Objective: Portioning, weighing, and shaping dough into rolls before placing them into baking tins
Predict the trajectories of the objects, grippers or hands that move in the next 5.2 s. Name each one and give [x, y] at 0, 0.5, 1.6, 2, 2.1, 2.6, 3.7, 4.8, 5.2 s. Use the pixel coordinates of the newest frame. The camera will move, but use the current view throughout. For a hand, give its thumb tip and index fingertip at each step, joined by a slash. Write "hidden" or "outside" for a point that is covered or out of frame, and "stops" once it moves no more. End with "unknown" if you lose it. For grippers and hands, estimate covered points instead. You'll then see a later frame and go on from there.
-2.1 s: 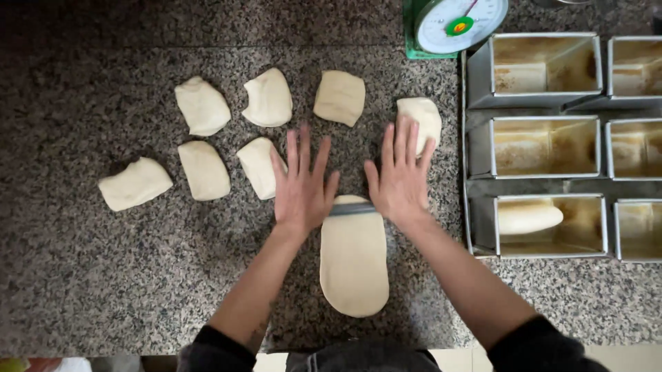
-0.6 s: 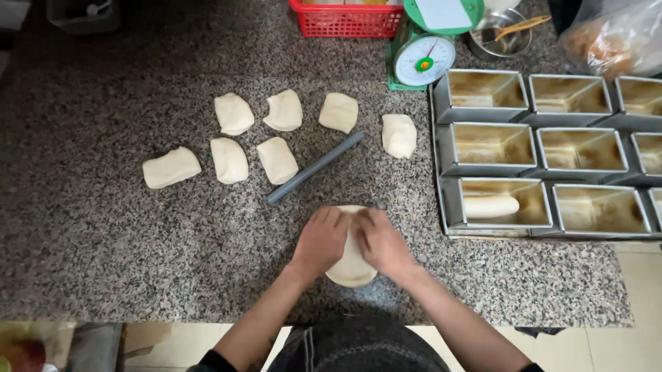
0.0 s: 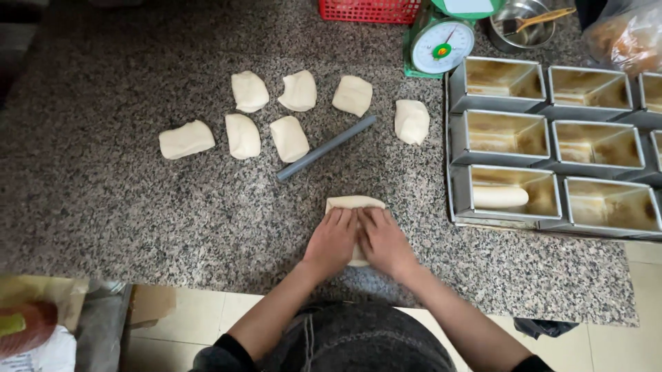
pale dough piece: [356, 225] [355, 226] [355, 234] [356, 238] [356, 240] [355, 246] [354, 260] [449, 191] [540, 118]
left hand: [354, 234]/[356, 212] [354, 246]/[355, 222] [351, 261]/[355, 237] [353, 261]/[356, 239] [353, 261]/[357, 238] [352, 276]/[357, 255] [359, 301]/[359, 276] [452, 204]/[457, 154] [533, 132]/[552, 109]
right hand: [361, 237]/[359, 216] [356, 248]/[357, 223] [355, 264]/[356, 241] [361, 267]/[359, 241] [359, 268]/[358, 239] [360, 280]/[360, 255] [363, 302]/[360, 276] [511, 239]/[531, 239] [506, 235]/[524, 234]

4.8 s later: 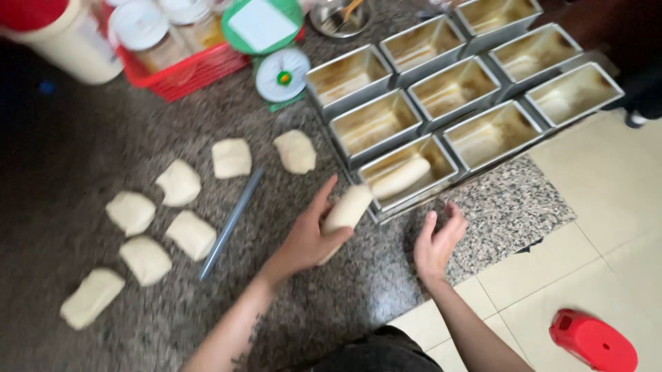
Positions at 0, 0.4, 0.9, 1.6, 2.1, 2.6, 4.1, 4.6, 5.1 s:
pale dough piece: [345, 214] [389, 100] [374, 130] stops
pale dough piece: [296, 151] [296, 151] [296, 151] [292, 146] [270, 153] [249, 212] [228, 237] [273, 268] [277, 269]
left hand: [350, 228]/[334, 177] [389, 117]/[394, 88] [356, 136]/[372, 129] [224, 260]/[223, 241] [221, 230]/[224, 213] [211, 201]/[232, 198] [260, 256]/[244, 238] [245, 249]/[233, 235] [227, 278]/[226, 243]
right hand: [431, 214]/[447, 204] [426, 212]/[443, 200] [429, 212]/[444, 200] [293, 158]/[307, 135] [262, 153]/[267, 137] [250, 192]/[259, 170] [305, 203]/[299, 207] [277, 295]/[268, 265] [290, 248]/[278, 221]

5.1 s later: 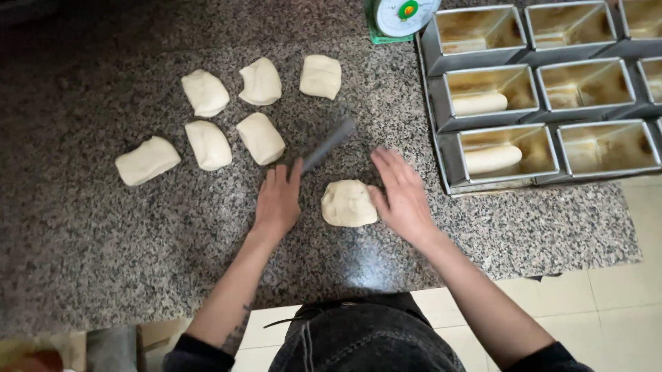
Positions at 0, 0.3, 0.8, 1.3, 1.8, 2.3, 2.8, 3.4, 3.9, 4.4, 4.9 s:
gray rolling pin: [313, 158] [346, 199] [351, 203] [351, 228] [358, 240] [339, 162] [338, 162] [312, 137] stops
left hand: [287, 196]/[298, 162] [322, 210]/[334, 187] [325, 160]/[312, 139] [327, 218]/[315, 194] [313, 260]/[328, 234] [323, 129]/[309, 99] [330, 171]/[323, 145] [337, 172]/[338, 150] [346, 196]/[344, 184] [348, 220]/[347, 203] [355, 235]/[350, 212]
right hand: [368, 189]/[368, 158] [382, 204]/[378, 186] [368, 157]/[376, 139] [369, 207]/[375, 182] [388, 241]/[383, 224] [352, 125]/[365, 98] [375, 111]/[382, 93] [350, 177]/[344, 155] [356, 201]/[351, 181] [357, 223]/[353, 204] [355, 237]/[350, 215]

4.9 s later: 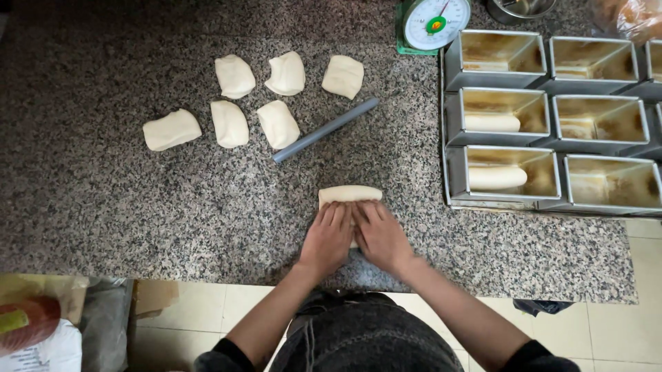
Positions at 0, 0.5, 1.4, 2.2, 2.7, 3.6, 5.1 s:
pale dough piece: [351, 205] [350, 210] [351, 220] [352, 234] [353, 239] [372, 245] [490, 60]
left hand: [353, 229]/[351, 206] [352, 239]/[352, 218] [352, 245]/[354, 221] [355, 272]/[356, 249] [356, 266]/[356, 245] [360, 265]/[374, 228] [479, 40]/[488, 36]
right hand: [352, 231]/[350, 210] [353, 239]/[352, 219] [359, 247]/[356, 219] [358, 274]/[355, 248] [362, 266]/[358, 243] [370, 255]/[376, 227] [517, 216]/[542, 217]

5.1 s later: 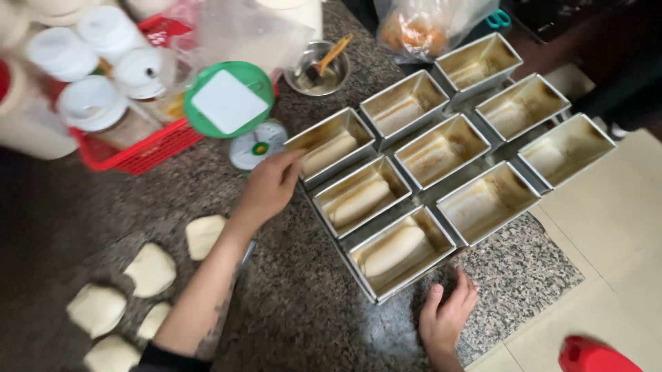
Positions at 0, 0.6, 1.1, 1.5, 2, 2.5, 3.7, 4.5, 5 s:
pale dough piece: [155, 321] [155, 321] [175, 321] [174, 330] [178, 365] [265, 332] [287, 351] [262, 366] [278, 354]
left hand: [297, 167]/[304, 154] outside outside outside outside/[111, 358] outside/[231, 349] outside outside/[250, 366] outside
right hand: [438, 287]/[459, 271] [313, 351]/[312, 329] [144, 329]/[143, 296] [136, 360]/[133, 326] outside/[148, 340] [251, 336]/[255, 336] outside/[256, 365] [244, 371]/[249, 339] [286, 334]/[283, 321]

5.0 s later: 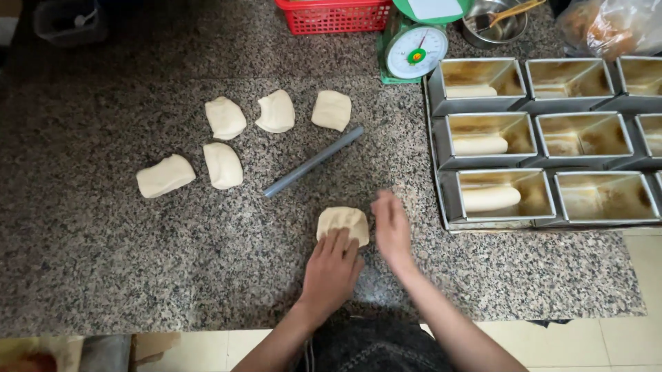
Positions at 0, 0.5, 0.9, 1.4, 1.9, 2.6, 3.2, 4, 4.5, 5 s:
gray rolling pin: [313, 161] [315, 173] [343, 220] [340, 226] [341, 246] [344, 239] [331, 167] [312, 156] stops
pale dough piece: [342, 227] [337, 226] [342, 225] [340, 228] [340, 235] [342, 242] [339, 217] [340, 230] [343, 239] [342, 237]
left hand: [361, 256]/[353, 240] [292, 201]/[295, 185] [313, 225]/[317, 208] [319, 192]/[306, 172] [320, 236]/[310, 213] [309, 260]/[316, 236] [314, 135]/[305, 110] [325, 191]/[328, 175] [339, 227]/[338, 216] [343, 248]/[341, 223]
right hand: [380, 202]/[373, 196] [320, 241]/[330, 206] [367, 226]/[365, 218] [351, 184]/[364, 167] [359, 228]/[367, 205] [371, 244]/[372, 226] [341, 133]/[358, 107] [340, 200]/[341, 172] [347, 229]/[348, 216] [349, 248]/[345, 227]

